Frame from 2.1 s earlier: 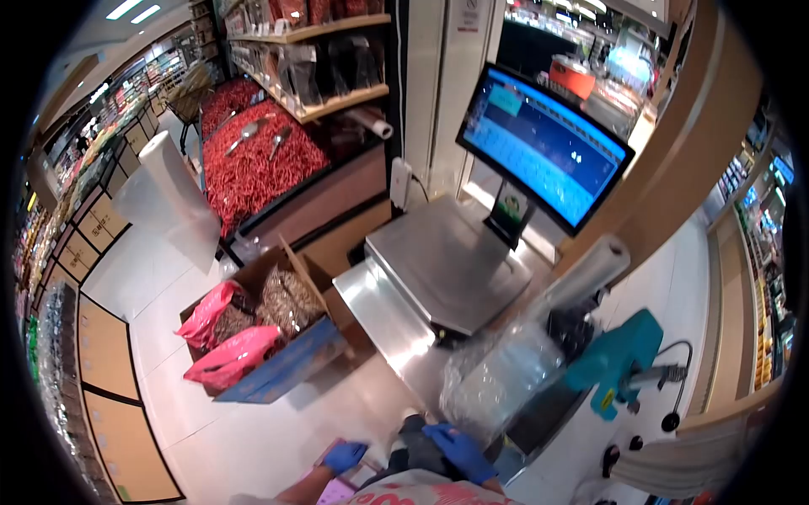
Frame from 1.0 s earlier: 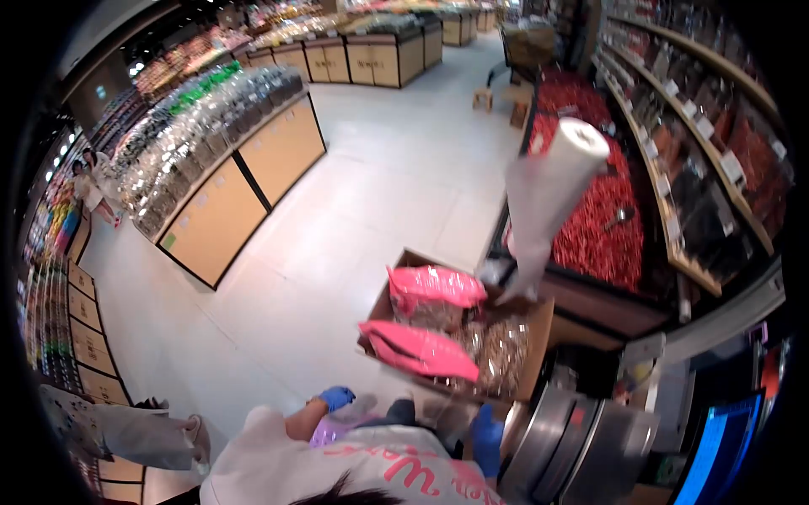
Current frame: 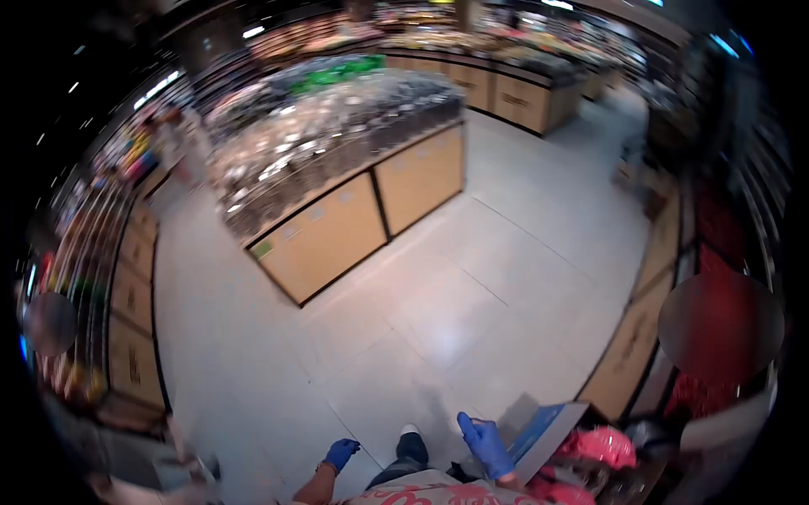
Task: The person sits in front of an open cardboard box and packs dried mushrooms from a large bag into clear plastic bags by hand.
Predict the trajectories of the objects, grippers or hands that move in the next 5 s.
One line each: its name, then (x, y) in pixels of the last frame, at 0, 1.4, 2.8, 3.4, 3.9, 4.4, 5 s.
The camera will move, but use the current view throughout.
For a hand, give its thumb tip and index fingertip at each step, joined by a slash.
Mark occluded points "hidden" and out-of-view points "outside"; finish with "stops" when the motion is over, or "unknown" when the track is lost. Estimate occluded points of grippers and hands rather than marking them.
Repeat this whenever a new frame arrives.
left hand: (353, 443)/(359, 443) (545, 272)/(544, 277) (557, 175)/(557, 178) (600, 143)/(600, 146) (619, 129)/(619, 132) (654, 129)/(654, 130) (654, 137)/(653, 137)
right hand: (461, 416)/(468, 439) (454, 333)/(442, 339) (627, 223)/(627, 226) (657, 175)/(656, 177) (657, 167)/(655, 167) (668, 162)/(667, 162) (663, 175)/(663, 178)

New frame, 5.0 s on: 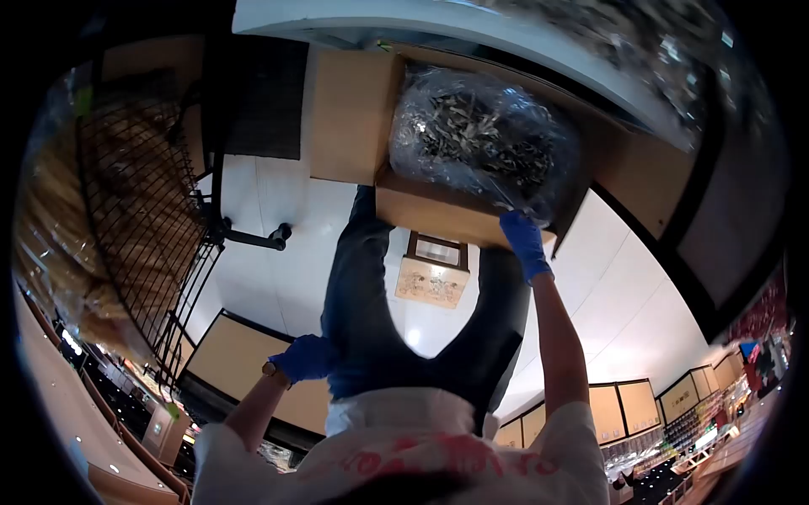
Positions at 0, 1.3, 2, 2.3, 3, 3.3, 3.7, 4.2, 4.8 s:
small clear plastic bag: hidden (483, 150) (489, 134) (520, 157) (498, 172) (501, 175) (510, 170) (509, 161) (519, 174)
handful of dried mushrooms: hidden hidden hidden hidden hidden hidden (464, 129) (478, 135) (522, 167)
left hand: (332, 358)/(327, 353) (423, 196)/(427, 181) (425, 150)/(425, 143) (458, 130)/(456, 103) (458, 148)/(467, 132) (457, 148)/(470, 134) (460, 143)/(469, 129) (473, 142)/(485, 126) (511, 169)/(529, 162)
right hand: (495, 225)/(499, 218) (469, 209)/(470, 188) (527, 150)/(530, 136) (555, 186)/(548, 180) (511, 193)/(510, 192) (516, 192)/(513, 182) (530, 188)/(530, 185) (533, 180)/(532, 166) (535, 178)/(529, 174)

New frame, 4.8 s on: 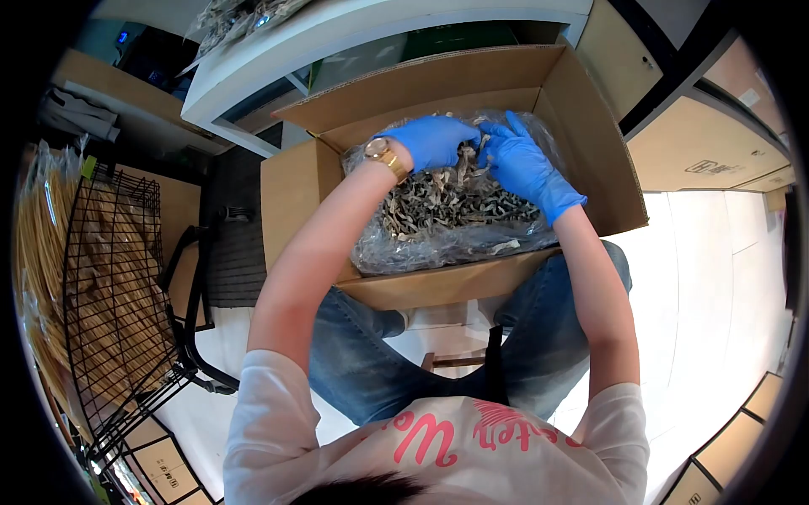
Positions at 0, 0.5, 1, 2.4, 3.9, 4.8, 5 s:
small clear plastic bag: (474, 170) (497, 166) (487, 169) (457, 163) (464, 171) (475, 173) (490, 179)
handful of dried mushrooms: (466, 154) (487, 151) hidden hidden hidden hidden hidden
left hand: (453, 160)/(473, 144) (480, 158)/(497, 136) (469, 159)/(493, 148) (431, 212)/(426, 181) (419, 195)/(414, 169) (458, 173)/(461, 160) (474, 176)/(474, 166)
right hand: (499, 167)/(488, 167) (526, 158)/(518, 155) (514, 164)/(508, 162) (502, 177)/(486, 175) (499, 170)/(496, 169) (495, 147)/(488, 139) (492, 160)/(488, 148)

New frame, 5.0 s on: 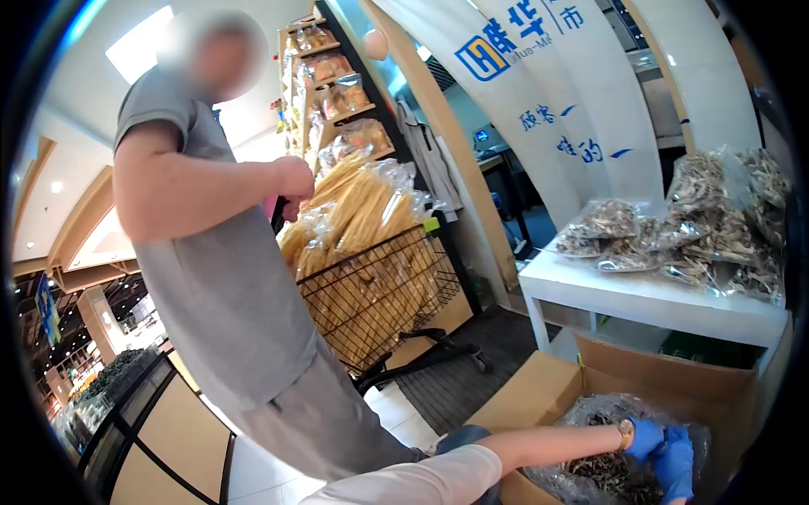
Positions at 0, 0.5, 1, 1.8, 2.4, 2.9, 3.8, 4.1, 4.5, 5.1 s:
small clear plastic bag: (647, 465) (656, 443) (656, 450) (655, 452) hidden hidden (635, 448) (635, 448) (640, 448) (648, 463)
handful of dried mushrooms: hidden hidden hidden hidden hidden hidden hidden (615, 425) (652, 419) (652, 448)
left hand: (641, 458)/(646, 451) (655, 423)/(665, 421) (612, 415)/(622, 408) (634, 452)/(642, 438) (620, 453)/(628, 440) (619, 452)/(626, 441) (602, 451)/(610, 445) (605, 427)/(612, 422) (643, 424)/(650, 415) (643, 446)/(655, 444)
right hand: (658, 452)/(663, 442) (672, 447)/(673, 440) (679, 441)/(682, 422) (652, 443)/(653, 442) (642, 444)/(645, 443) (639, 446)/(639, 448) (646, 446)/(646, 443) (648, 451)/(648, 448) (642, 458)/(643, 453) (658, 464)/(657, 461)

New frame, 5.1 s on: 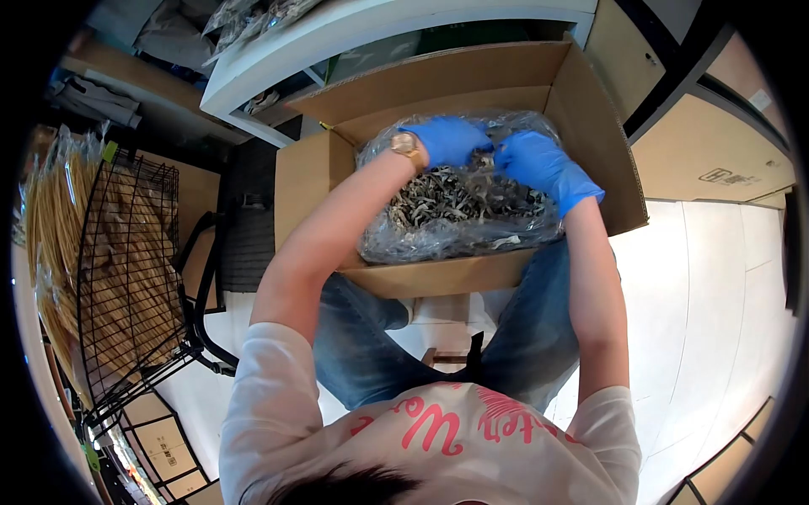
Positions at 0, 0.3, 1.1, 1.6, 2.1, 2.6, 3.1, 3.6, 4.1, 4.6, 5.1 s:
small clear plastic bag: (490, 174) (488, 171) (452, 158) (475, 147) (481, 150) (480, 152) (480, 159) (481, 162) (483, 149) (476, 150) (466, 145)
handful of dried mushrooms: hidden hidden hidden hidden hidden hidden (425, 181) (459, 113) (467, 117) hidden hidden
pale dried mushroom piece: (506, 241) (506, 241) (506, 241) (506, 241) (506, 241) (506, 241) (506, 241) (506, 241) (506, 241) (506, 241) (476, 186)
left hand: (467, 159)/(481, 151) (475, 163)/(477, 158) (404, 140)/(406, 130) (413, 168)/(411, 152) (462, 229)/(463, 198) (462, 225)/(461, 204) (436, 188)/(429, 178) (474, 134)/(470, 104) (482, 134)/(479, 107) (483, 229)/(482, 222) (462, 197)/(468, 189)
right hand: (505, 169)/(500, 166) (504, 165)/(489, 155) (516, 129)/(505, 125) (523, 125)/(517, 117) (519, 144)/(513, 139) (517, 145)/(511, 138) (508, 149)/(501, 146) (496, 161)/(491, 156) (500, 154)/(496, 152) (499, 156)/(492, 153) (497, 160)/(490, 158)

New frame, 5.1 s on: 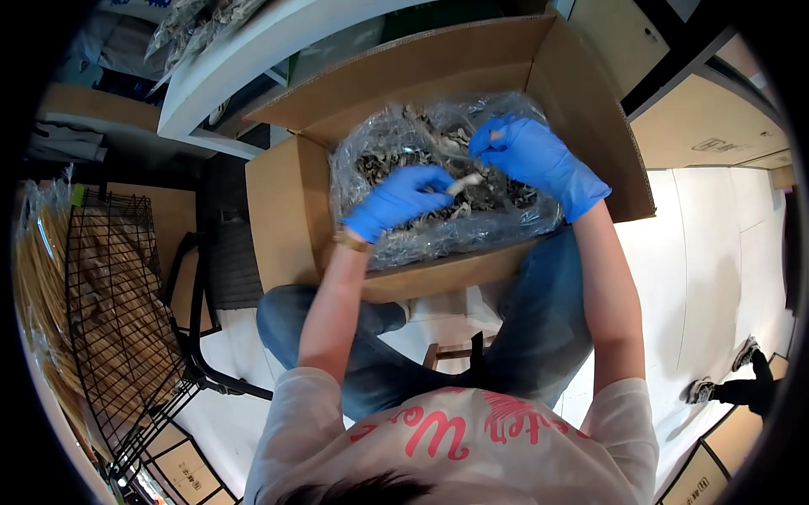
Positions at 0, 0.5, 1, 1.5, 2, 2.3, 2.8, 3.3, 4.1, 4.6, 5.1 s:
small clear plastic bag: (449, 141) (451, 150) (432, 148) (441, 151) (441, 151) (427, 160) (436, 169) (439, 167) (459, 172) (456, 157) (406, 187)
handful of dried mushrooms: hidden hidden hidden hidden hidden hidden (435, 205) (358, 144) (452, 165) hidden hidden
left hand: (450, 199)/(455, 188) (417, 120)/(405, 98) (389, 108)/(390, 95) (411, 134)/(412, 123) (440, 198)/(415, 161) (440, 210)/(431, 174) (440, 217)/(437, 195) (358, 155)/(349, 144) (434, 178)/(448, 161) (398, 119)/(418, 92) (362, 176)/(365, 141)
right hand: (486, 155)/(477, 152) (481, 167)/(477, 160) (461, 167)/(460, 164) (479, 162)/(472, 156) (483, 166)/(472, 162) (466, 185)/(460, 180) (472, 183)/(466, 180) (470, 179)/(470, 176) (476, 186)/(470, 180) (488, 152)/(477, 148) (460, 156)/(437, 151)

